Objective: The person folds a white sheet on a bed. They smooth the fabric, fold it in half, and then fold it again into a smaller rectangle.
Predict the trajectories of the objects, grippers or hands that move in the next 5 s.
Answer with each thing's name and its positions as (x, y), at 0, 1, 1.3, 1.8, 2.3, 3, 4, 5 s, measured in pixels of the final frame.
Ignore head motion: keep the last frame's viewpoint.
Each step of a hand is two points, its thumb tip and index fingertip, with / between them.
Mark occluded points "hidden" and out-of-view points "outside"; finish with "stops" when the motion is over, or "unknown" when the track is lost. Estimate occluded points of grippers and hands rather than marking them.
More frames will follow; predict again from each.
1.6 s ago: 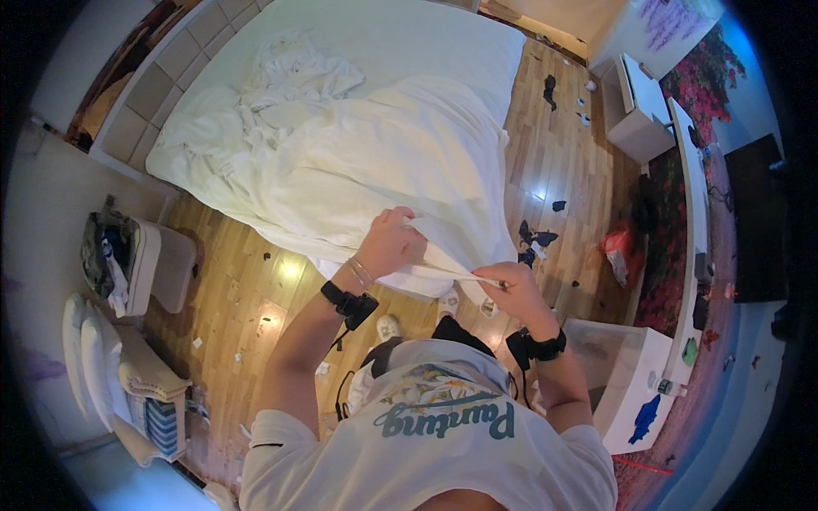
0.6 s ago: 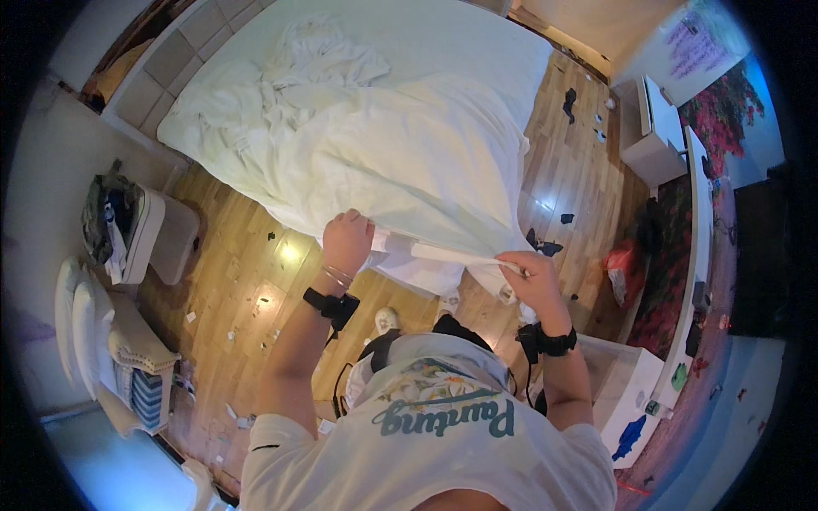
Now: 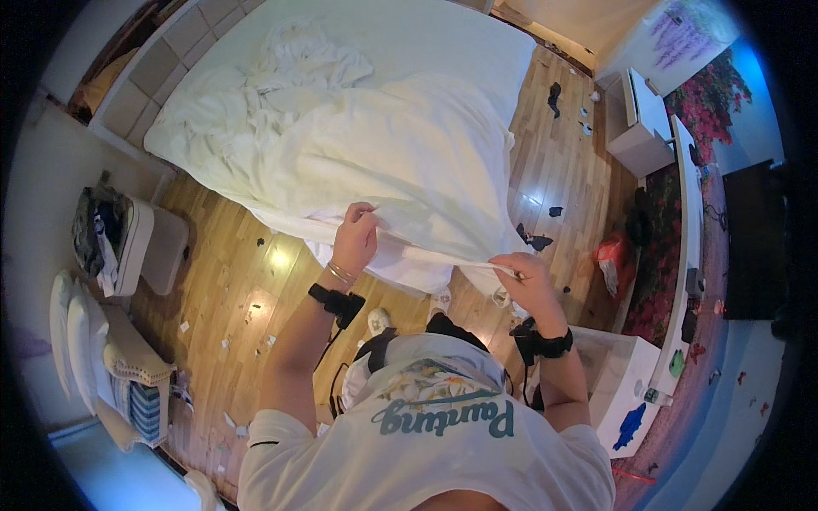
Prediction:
white sheet: (377, 166) (374, 169) (371, 172) (367, 178) (412, 180) (461, 170) (448, 125) (477, 126)
left hand: (373, 226)/(376, 220) (356, 249)/(352, 244) (348, 272)/(347, 268) (318, 270)/(319, 257) (483, 312)/(491, 285) (454, 283)/(456, 267) (445, 190)/(444, 179) (400, 261)/(397, 251)
right hand: (496, 272)/(493, 261) (493, 272)/(493, 259) (478, 289)/(481, 276) (428, 326)/(434, 314) (485, 297)/(501, 294) (513, 248)/(507, 242) (502, 176)/(499, 170) (533, 111)/(530, 108)

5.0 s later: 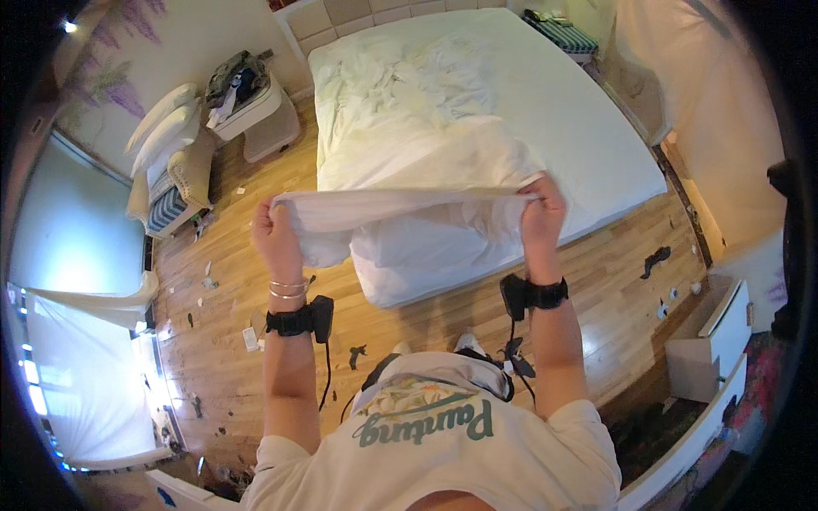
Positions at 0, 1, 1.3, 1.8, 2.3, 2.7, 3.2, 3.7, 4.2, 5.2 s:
white sheet: (409, 166) (415, 158) (425, 151) (433, 132) (423, 125) (405, 113) (425, 142) (395, 115) (398, 139) (433, 148)
left hand: (278, 204)/(284, 199) (428, 243)/(410, 216) (394, 188)/(395, 168) (399, 144)/(405, 124) (368, 95)/(369, 90) (321, 84)/(320, 74) (343, 163)/(344, 152) (357, 191)/(347, 180) (361, 220)/(361, 215) (434, 238)/(442, 232)
right hand: (520, 202)/(513, 194) (448, 216)/(442, 216) (458, 211)/(457, 203) (439, 209)/(452, 192) (524, 135)/(518, 125) (441, 157)/(457, 140) (486, 234)/(503, 223) (340, 171)/(326, 154) (402, 190)/(391, 179) (490, 205)/(490, 208)

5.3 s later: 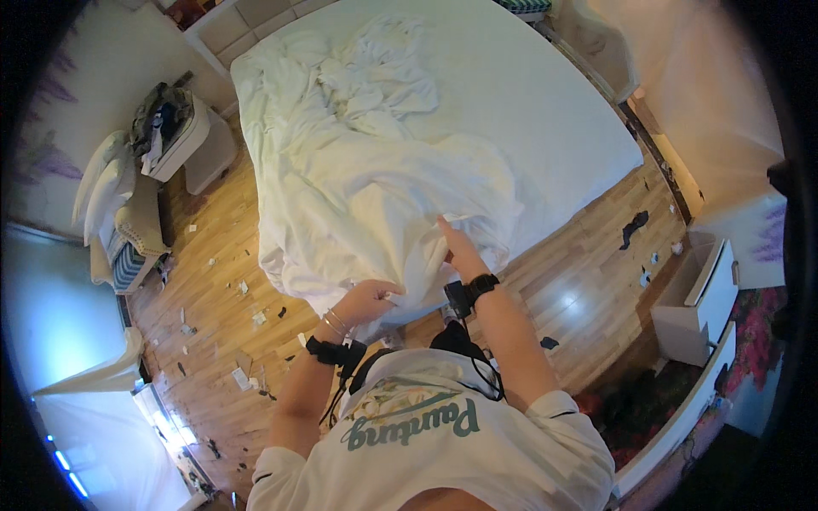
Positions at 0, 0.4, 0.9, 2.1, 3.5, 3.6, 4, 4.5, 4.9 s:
white sheet: (373, 179) (388, 188) (400, 183) (468, 148) (367, 247) (366, 253) (372, 277) (392, 292) (392, 294)
left hand: (389, 305)/(399, 294) (405, 309)/(402, 306) (428, 292)/(410, 285) (470, 219)/(449, 206) (407, 339)/(413, 323) (416, 355)/(416, 338) (414, 368)/(413, 351) (425, 375)/(433, 369) (434, 385)/(446, 383)
right hand: (439, 224)/(438, 227) (505, 234)/(495, 232) (472, 242)/(470, 236) (635, 151)/(633, 141) (475, 373)/(477, 358) (463, 384)/(463, 366) (450, 405)/(445, 397) (465, 410)/(462, 404) (461, 398)/(462, 393)

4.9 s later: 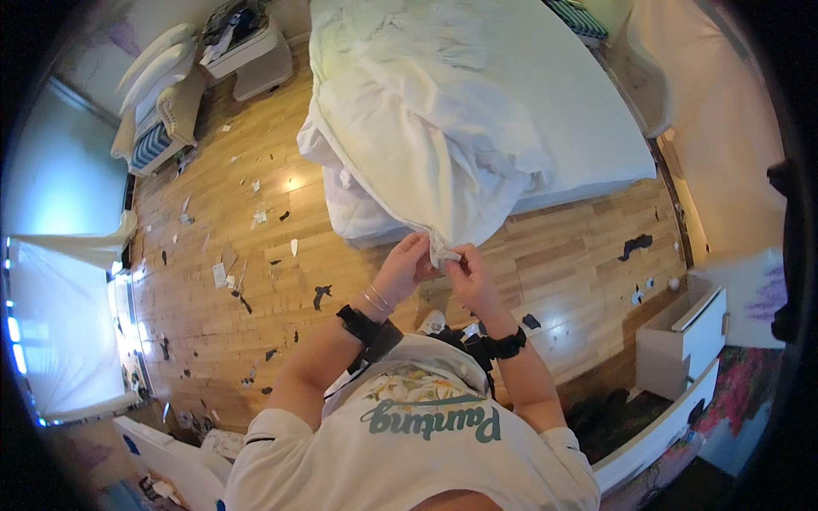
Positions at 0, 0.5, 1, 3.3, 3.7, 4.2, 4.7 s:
white sheet: (415, 125) (397, 114) (394, 111) (379, 102) (380, 90) (377, 74) (383, 72)
left hand: (425, 236)/(436, 241) (429, 249)/(439, 253) (435, 269)/(449, 277) (385, 155)/(389, 162) (367, 142)/(372, 149) (363, 129)/(371, 136) (354, 99)/(363, 109)
right hand: (447, 265)/(449, 259) (448, 258)/(450, 253) (444, 278)/(438, 263) (458, 254)/(459, 252) (374, 203)/(402, 173) (379, 163)/(378, 156) (383, 145)/(390, 144)

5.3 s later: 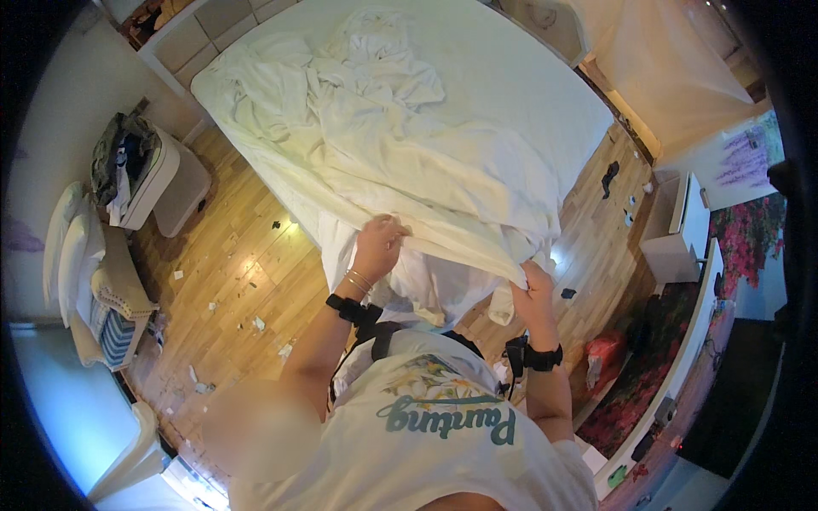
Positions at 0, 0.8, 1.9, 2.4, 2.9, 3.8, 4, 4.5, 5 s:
white sheet: (403, 172) (413, 185) (414, 187) (411, 185) (434, 169) (453, 161) (430, 190) (423, 208) (444, 234)
left hand: (397, 238)/(400, 230) (404, 260)/(407, 244) (381, 236)/(386, 224) (383, 268)/(382, 259) (378, 145)/(374, 134) (341, 111)/(338, 87) (326, 169)/(320, 147) (360, 283)/(347, 277) (428, 329)/(424, 319)
right hand: (510, 276)/(510, 269) (513, 301)/(515, 292) (514, 309)/(517, 299) (497, 309)/(505, 306) (496, 285)/(495, 278) (542, 270)/(552, 252) (482, 327)/(491, 313) (478, 348)/(486, 347) (464, 366)/(468, 357)

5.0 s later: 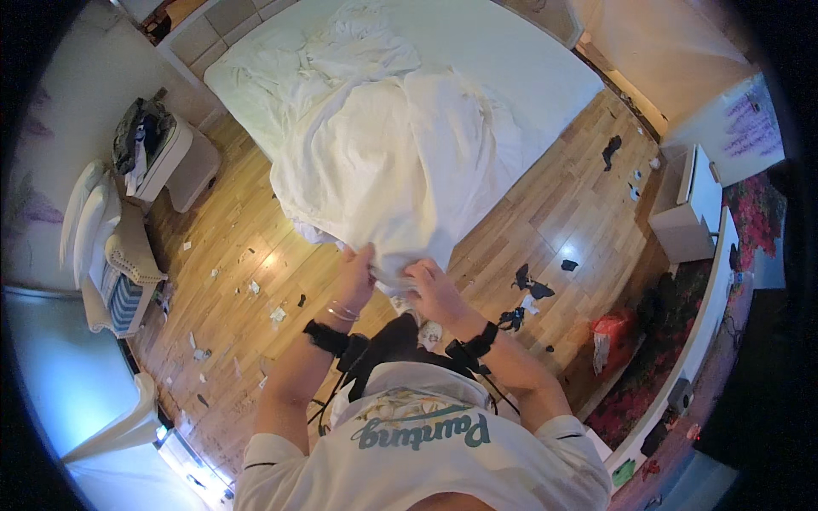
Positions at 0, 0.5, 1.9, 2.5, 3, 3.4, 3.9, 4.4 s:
white sheet: (377, 147) (391, 146) (404, 139) (400, 144) (408, 156) (412, 153) (441, 143) (401, 176)
left hand: (369, 245)/(368, 238) (339, 241)/(324, 235) (490, 207)/(483, 204) (481, 175)/(476, 172) (500, 206)/(494, 205) (504, 180)/(495, 174) (549, 171)/(546, 171) (454, 241)/(446, 259)
right hand: (406, 288)/(410, 276) (400, 281)/(395, 272) (523, 174)/(527, 168) (483, 128)/(478, 130) (513, 159)/(515, 159) (496, 145)/(493, 145) (566, 104)/(564, 109) (513, 167)/(503, 158)

